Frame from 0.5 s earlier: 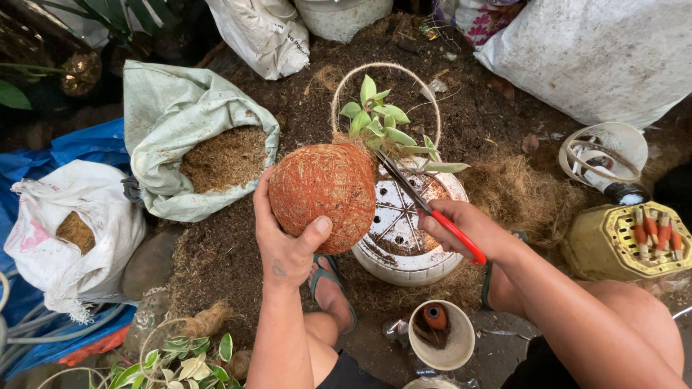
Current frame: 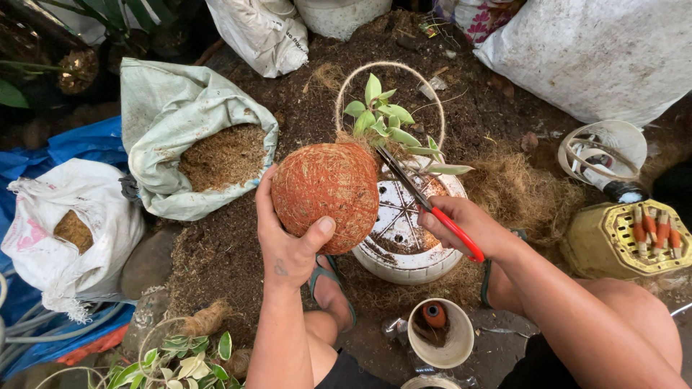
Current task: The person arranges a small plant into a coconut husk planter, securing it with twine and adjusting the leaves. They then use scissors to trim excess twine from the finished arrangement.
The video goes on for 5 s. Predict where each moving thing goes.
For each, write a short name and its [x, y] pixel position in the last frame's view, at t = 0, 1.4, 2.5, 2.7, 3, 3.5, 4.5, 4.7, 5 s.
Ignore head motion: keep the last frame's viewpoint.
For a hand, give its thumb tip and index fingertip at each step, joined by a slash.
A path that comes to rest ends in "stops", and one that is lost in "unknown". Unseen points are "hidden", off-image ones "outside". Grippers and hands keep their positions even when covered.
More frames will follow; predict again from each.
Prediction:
round coconut husk planter with plant and twine loop: [325, 196] [335, 198] [341, 199] [342, 198] [344, 198] [345, 196] [340, 202] [342, 203] [346, 204]
left hand: [327, 221]/[278, 167] [352, 235]/[288, 167] [358, 241]/[293, 170] [360, 242]/[293, 171] [363, 243]/[293, 171] [364, 241]/[291, 171] [359, 251]/[289, 176] [362, 253]/[292, 176] [368, 254]/[298, 179]
right hand: [421, 218]/[427, 229] [421, 222]/[429, 227] [413, 223]/[440, 203] [413, 224]/[439, 203] [412, 224]/[442, 209] [420, 221]/[431, 219] [430, 227]/[440, 220] stops

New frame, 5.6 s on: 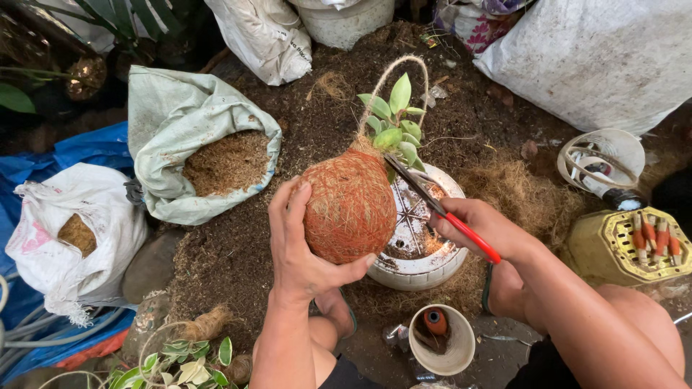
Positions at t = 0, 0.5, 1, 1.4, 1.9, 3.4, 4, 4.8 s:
round coconut husk planter with plant and twine loop: [348, 204] [349, 205] [351, 205] [352, 204] [355, 205] [358, 205] [368, 244] [380, 286]
red-handled scissors: [437, 206] [439, 204] [439, 205] [435, 208] [440, 206] [447, 202] [477, 226] [526, 264]
left hand: [371, 255]/[307, 186] [374, 254]/[316, 191] [375, 257]/[320, 194] [377, 251]/[326, 201] [380, 254]/[335, 207] [380, 249]/[343, 215] [491, 363]/[472, 309] [333, 281]/[380, 261]
right hand: [434, 226]/[438, 229] [436, 225]/[442, 230] [434, 226]/[443, 230] [427, 228]/[447, 229] [434, 225]/[444, 232] [455, 210]/[440, 229] [427, 255]/[401, 236] [473, 277]/[474, 248]

